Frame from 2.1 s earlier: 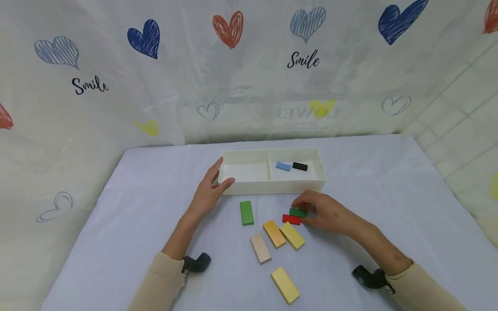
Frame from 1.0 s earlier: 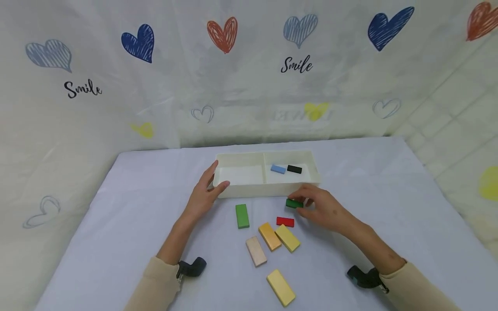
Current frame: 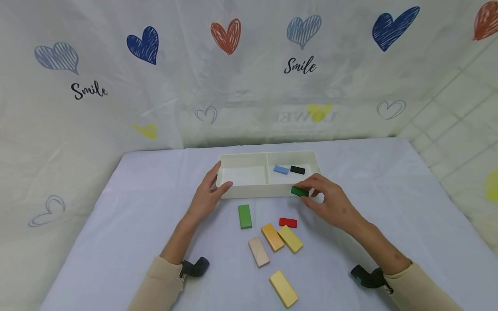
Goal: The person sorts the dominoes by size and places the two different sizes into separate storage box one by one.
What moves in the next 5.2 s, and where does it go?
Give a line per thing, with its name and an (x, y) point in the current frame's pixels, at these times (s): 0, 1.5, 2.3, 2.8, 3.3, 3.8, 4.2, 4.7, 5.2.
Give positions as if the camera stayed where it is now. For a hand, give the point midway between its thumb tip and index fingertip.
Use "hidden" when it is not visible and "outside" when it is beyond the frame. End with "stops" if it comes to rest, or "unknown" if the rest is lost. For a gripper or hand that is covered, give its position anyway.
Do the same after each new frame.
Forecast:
small dark green domino: (300, 192) (304, 175) (302, 171) (294, 181) stops
right hand: (306, 194) (311, 178) (310, 174) (310, 173) (310, 174) (311, 176) (311, 178) (311, 181) (308, 191)

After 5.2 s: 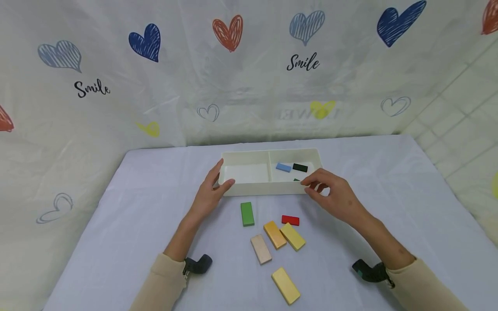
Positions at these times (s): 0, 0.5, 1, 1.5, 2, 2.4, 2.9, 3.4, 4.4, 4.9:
small red domino: (290, 220) (290, 220) (290, 220) (290, 220) (290, 220) (290, 220) (290, 220) (290, 220) (291, 214) (293, 207)
right hand: (311, 189) (309, 198) (308, 206) (307, 211) (307, 214) (306, 216) (303, 219) (300, 221) (299, 217) (303, 211)

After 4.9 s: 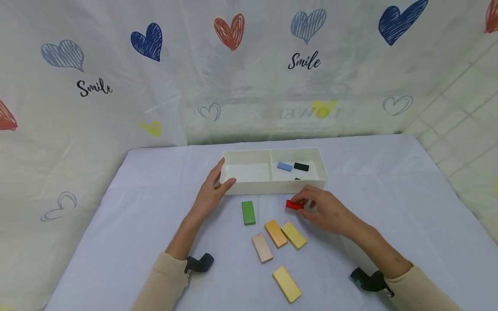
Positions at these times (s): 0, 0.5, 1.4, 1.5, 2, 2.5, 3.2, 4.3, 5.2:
small red domino: (294, 206) (297, 197) (300, 189) (300, 188) (301, 183) (302, 179) (300, 174) (297, 169) hidden
right hand: (304, 209) (304, 201) (308, 194) (308, 193) (310, 187) (311, 183) (310, 178) (306, 174) (311, 176)

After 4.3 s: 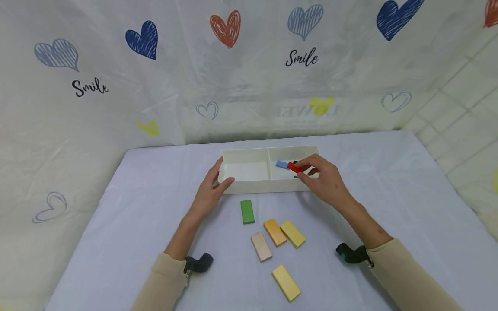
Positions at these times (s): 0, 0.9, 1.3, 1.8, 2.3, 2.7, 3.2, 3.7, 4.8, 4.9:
right hand: (304, 172) (309, 174) (307, 177) (301, 190) (298, 201) (296, 206) (294, 214) (292, 218) (285, 236) (287, 237)

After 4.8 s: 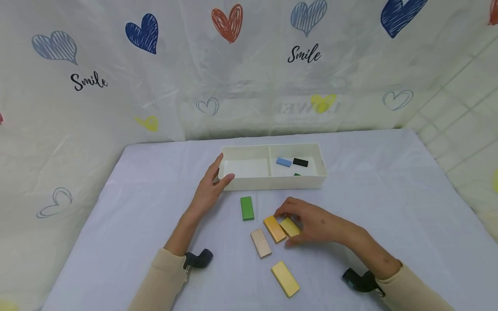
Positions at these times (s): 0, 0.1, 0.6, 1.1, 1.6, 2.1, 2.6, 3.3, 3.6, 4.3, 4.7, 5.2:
large yellow domino: (291, 228) (291, 229) (291, 228) (289, 216) (287, 204) (287, 195) (283, 187) (281, 177) (280, 173) (272, 165) (269, 161) (268, 159)
right hand: (286, 233) (287, 235) (291, 232) (289, 217) (288, 203) (286, 197) (283, 190) (280, 180) (279, 176) (272, 168) (269, 163) (268, 160)

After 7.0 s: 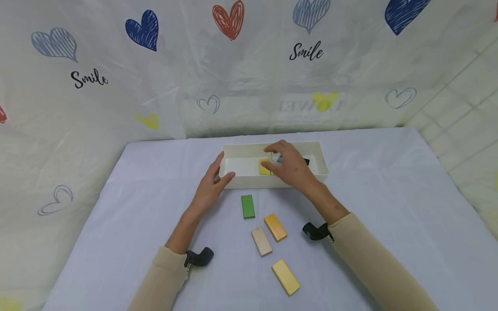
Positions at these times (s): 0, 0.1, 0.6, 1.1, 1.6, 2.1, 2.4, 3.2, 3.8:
right hand: (269, 159) (271, 159) (275, 166) (277, 179) (285, 185) (283, 205) (284, 218) (284, 238) (285, 254)

